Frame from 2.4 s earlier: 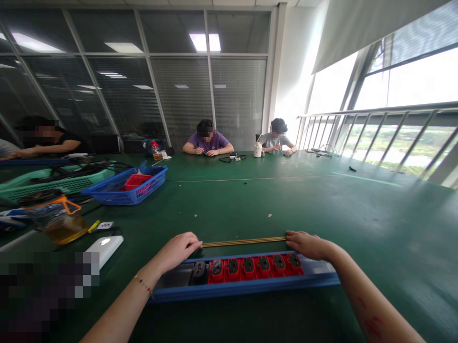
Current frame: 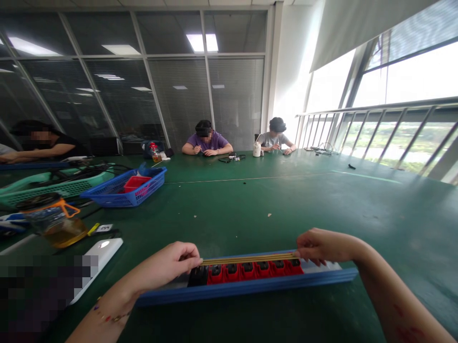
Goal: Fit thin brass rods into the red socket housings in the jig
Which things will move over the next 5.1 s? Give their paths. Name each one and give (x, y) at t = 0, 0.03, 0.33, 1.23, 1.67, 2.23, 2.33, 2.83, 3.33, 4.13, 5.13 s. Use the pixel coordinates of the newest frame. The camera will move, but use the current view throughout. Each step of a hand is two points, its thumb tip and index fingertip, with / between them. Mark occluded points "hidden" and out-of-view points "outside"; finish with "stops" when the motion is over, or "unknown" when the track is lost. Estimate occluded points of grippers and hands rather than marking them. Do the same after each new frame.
thin brass rod: (249, 256) (249, 256) (247, 259) (242, 259) (244, 254) (241, 236) (243, 237) (237, 239) (239, 243) stops
thin brass rod: (249, 258) (249, 258) (247, 261) (241, 263) (237, 263) (238, 263) (239, 263) (238, 262) (258, 218) (241, 243) (238, 245)
thin brass rod: (249, 260) (249, 260) (247, 262) (241, 265) (239, 266) (239, 266) (239, 266) (239, 266) (239, 266) (239, 266) (242, 234)
left hand: (203, 260)/(197, 269) (203, 260)/(198, 269) (202, 262)/(196, 268) (195, 263)/(188, 272) (196, 253)/(194, 259) (185, 232)/(185, 231) (189, 232)/(189, 233) (197, 243)/(197, 247) (199, 248)/(199, 250) (202, 245)/(198, 251) (188, 242)/(189, 246)
right hand: (298, 255)/(308, 262) (297, 255)/(308, 262) (295, 255)/(307, 263) (295, 256)/(301, 259) (294, 255)/(299, 257) (298, 257)/(302, 261) (299, 257)/(302, 263) (299, 251)/(300, 254) (316, 204)/(316, 216) (281, 241)/(285, 242) (287, 237)/(284, 237)

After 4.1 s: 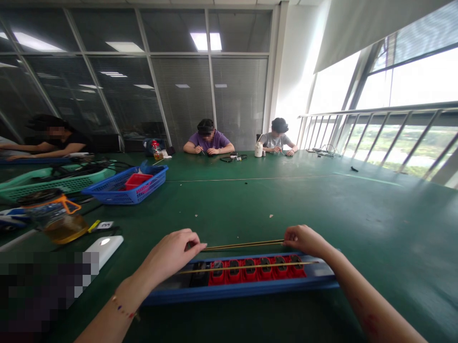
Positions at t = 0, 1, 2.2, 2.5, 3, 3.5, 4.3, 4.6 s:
thin brass rod: (242, 247) (242, 247) (245, 249) (244, 247) (246, 244) (248, 240) (250, 264) (249, 262)
thin brass rod: (243, 244) (240, 246) (244, 246) (244, 246) (246, 245) (251, 239) (250, 263) (250, 262)
thin brass rod: (242, 268) (245, 235) (244, 244) (244, 245) (246, 245) (249, 241) (250, 267) (250, 265)
left hand: (204, 245)/(199, 251) (191, 242)/(191, 246) (206, 254)/(206, 249) (201, 250)/(204, 252) (202, 247)/(206, 248) (201, 244)/(205, 242) (200, 263)/(193, 269) (201, 262)/(194, 268)
right hand: (284, 243)/(287, 244) (289, 239)/(286, 239) (293, 248)/(285, 240) (291, 242)/(285, 243) (294, 244)/(286, 243) (304, 243)/(306, 247) (302, 261)/(305, 265) (302, 263)/(303, 261)

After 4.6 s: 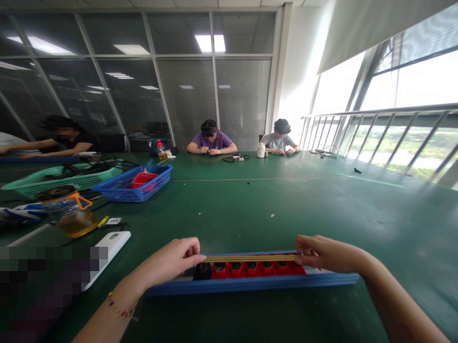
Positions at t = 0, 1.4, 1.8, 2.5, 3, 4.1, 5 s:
thin brass rod: (251, 256) (242, 234) (245, 239) stops
thin brass rod: (251, 258) (239, 259) (236, 259) (261, 247) (249, 238) stops
left hand: (206, 255)/(198, 262) (203, 231)/(203, 235) (206, 240)/(207, 243) stops
right hand: (302, 260)/(303, 258) (299, 255)/(292, 250) (290, 256)/(288, 258) (303, 228)/(307, 236) (291, 233)/(296, 239) unknown

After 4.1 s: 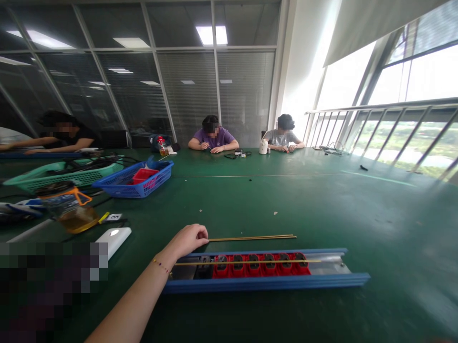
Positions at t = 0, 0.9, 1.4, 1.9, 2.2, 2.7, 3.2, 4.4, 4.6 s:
thin brass rod: (250, 239) (250, 240) (250, 240) (247, 241) (248, 240) (241, 239) (246, 240) (253, 232) (255, 245)
thin brass rod: (250, 237) (250, 238) (249, 238) (247, 239) (248, 238) (241, 239) (246, 238) (252, 233) (254, 247)
thin brass rod: (247, 262) (247, 262) (246, 263) (275, 240) (282, 239) (243, 240) (246, 240) (254, 235) (256, 250)
left hand: (209, 240)/(207, 241) (209, 240)/(207, 242) (209, 239)/(207, 241) (210, 240)/(207, 242) (212, 233)/(207, 242) (212, 244)/(207, 241) (211, 242)/(208, 242) (213, 231)/(210, 238) (211, 245)/(206, 253)

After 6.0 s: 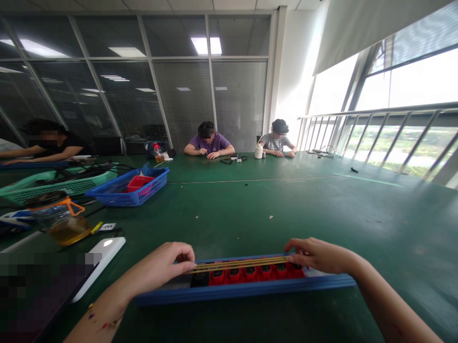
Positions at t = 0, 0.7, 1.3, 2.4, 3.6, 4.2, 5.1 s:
thin brass rod: (242, 261) (241, 252) (234, 237) (243, 241) (243, 244) (246, 245) (248, 247)
thin brass rod: (240, 264) (236, 264) (237, 264) (258, 237) (243, 241) (246, 244) (248, 246)
thin brass rod: (240, 267) (242, 272) (242, 272) (242, 272) (242, 272) (237, 269) (247, 249)
left hand: (196, 264)/(193, 270) (194, 248)/(194, 251) (194, 237)/(194, 240) (203, 244)/(204, 246) (204, 246)/(205, 242) (205, 247)/(204, 247) (209, 247)/(203, 249)
right hand: (291, 257)/(287, 255) (290, 255)/(287, 255) (296, 259)/(302, 264) (310, 229)/(314, 238) (286, 240)/(279, 238) (295, 263)/(300, 264) (295, 241)/(297, 245)

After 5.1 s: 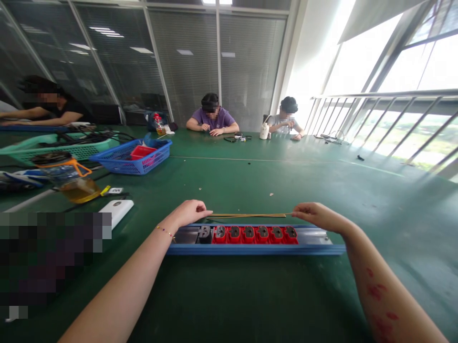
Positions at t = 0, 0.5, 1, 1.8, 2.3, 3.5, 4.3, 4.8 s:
thin brass rod: (248, 216) (244, 216) (244, 215) (243, 207) (250, 221) (249, 227) (244, 226) (242, 217)
thin brass rod: (248, 215) (244, 215) (244, 214) (243, 207) (249, 223) (249, 229) (244, 228) (243, 228)
thin brass rod: (250, 214) (244, 216) (245, 215) (243, 208) (250, 224) (249, 231) (244, 231) (243, 231)
left hand: (212, 213)/(206, 215) (210, 216)/(207, 216) (211, 215)/(208, 216) (204, 208)/(206, 210) (209, 221)/(212, 212) (207, 221)/(208, 224) (204, 227)/(199, 228) (194, 206)/(189, 205)
right hand: (294, 215)/(294, 219) (282, 216)/(277, 214) (284, 215)/(274, 212) (283, 209)/(280, 212) (299, 226)/(293, 222) (294, 221)/(292, 222) (293, 228)/(288, 230) (298, 219)/(290, 211)

